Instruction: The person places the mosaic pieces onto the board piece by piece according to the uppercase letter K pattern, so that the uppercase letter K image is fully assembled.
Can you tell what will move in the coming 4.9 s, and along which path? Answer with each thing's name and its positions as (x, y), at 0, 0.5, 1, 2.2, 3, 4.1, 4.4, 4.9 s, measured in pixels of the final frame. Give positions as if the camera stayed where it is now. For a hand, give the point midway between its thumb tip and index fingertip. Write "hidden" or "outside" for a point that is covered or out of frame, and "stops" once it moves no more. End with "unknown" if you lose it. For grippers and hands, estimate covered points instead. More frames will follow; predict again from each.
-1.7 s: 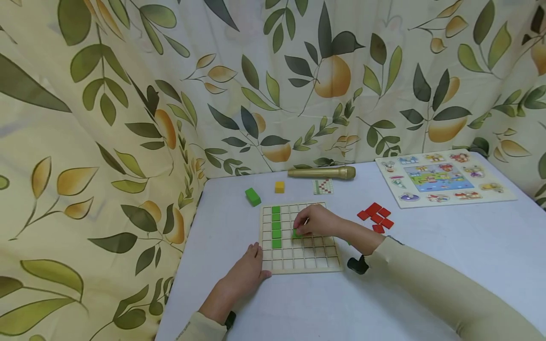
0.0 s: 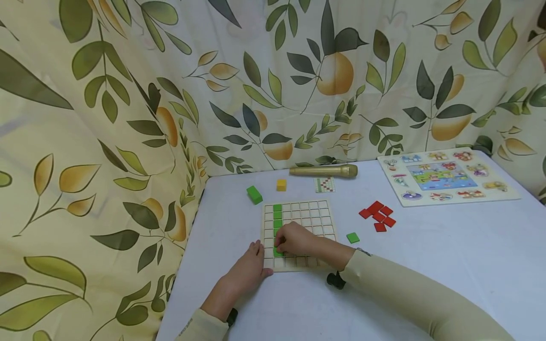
green square mosaic tile: (352, 238) (352, 238) (352, 238) hidden (353, 237) (324, 238) (309, 239) (293, 247)
right hand: (286, 250) (286, 250) (292, 245) (343, 232) (358, 238) (331, 233) (317, 237) (302, 244)

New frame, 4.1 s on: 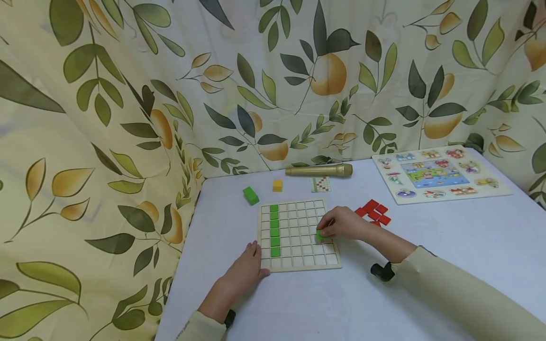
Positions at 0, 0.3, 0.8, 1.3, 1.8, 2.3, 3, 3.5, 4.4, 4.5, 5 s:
green square mosaic tile: (320, 237) (305, 239) (289, 246) (278, 258) (276, 265) stops
right hand: (327, 232) (314, 237) (299, 243) (286, 255) (284, 262) (285, 264) (286, 251) (318, 230) (372, 218) (376, 218) (390, 219)

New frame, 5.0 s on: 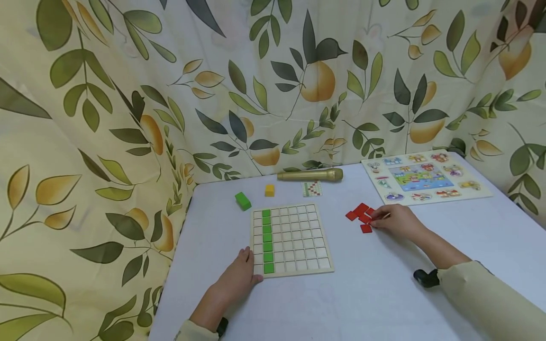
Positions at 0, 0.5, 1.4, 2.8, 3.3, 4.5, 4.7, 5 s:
red square mosaic tile: (374, 222) (373, 221) (344, 209) (281, 230) (276, 236) stops
right hand: (380, 222) (380, 223) (352, 209) (290, 228) (285, 234) (294, 225) (305, 222) (325, 224)

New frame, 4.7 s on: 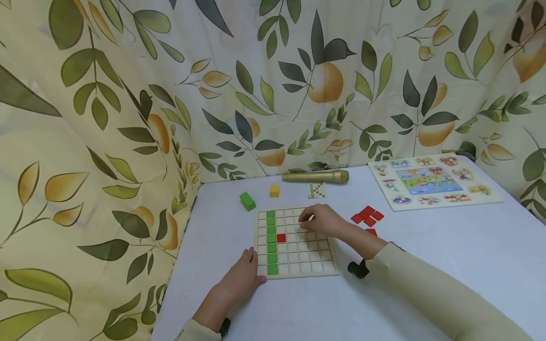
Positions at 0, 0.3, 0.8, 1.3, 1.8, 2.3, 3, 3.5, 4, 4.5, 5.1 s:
red square mosaic tile: (372, 232) (372, 232) (371, 233) (371, 233) (371, 232) (363, 231) (326, 222) (297, 221) (290, 226) stops
right hand: (310, 224) (330, 226) (359, 230) (377, 233) (377, 234) (370, 230) (334, 219) (306, 218) (299, 223) (297, 227) (302, 221)

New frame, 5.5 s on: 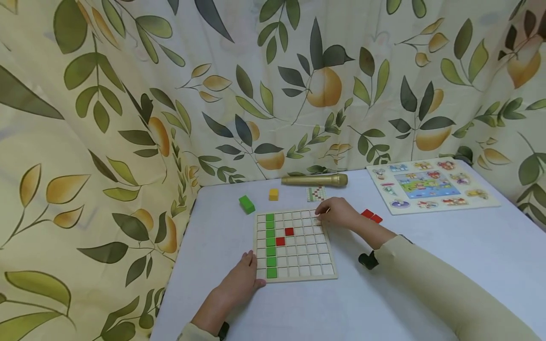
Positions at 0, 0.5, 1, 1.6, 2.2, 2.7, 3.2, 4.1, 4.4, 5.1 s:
red square mosaic tile: (376, 219) (375, 217) (374, 216) (375, 219) (366, 211) (338, 211) (317, 213) (297, 220) stops
right hand: (326, 215) (362, 211) (381, 216) (383, 219) (374, 210) (348, 208) (327, 211) (309, 218) stops

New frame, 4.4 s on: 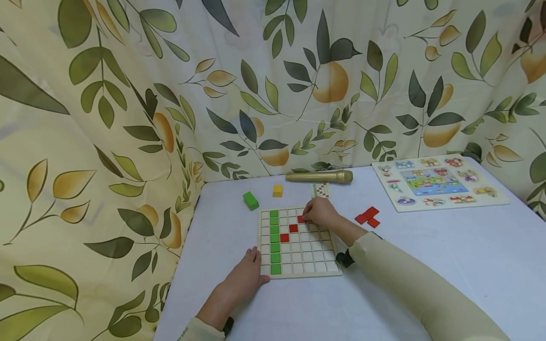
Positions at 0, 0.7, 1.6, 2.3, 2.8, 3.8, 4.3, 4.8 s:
red square mosaic tile: (374, 223) (374, 223) (374, 223) (374, 223) (373, 217) (340, 211) (324, 208) (313, 208)
right hand: (313, 217) (313, 216) (362, 211) (382, 221) (380, 223) (350, 208) (335, 205) (324, 206)

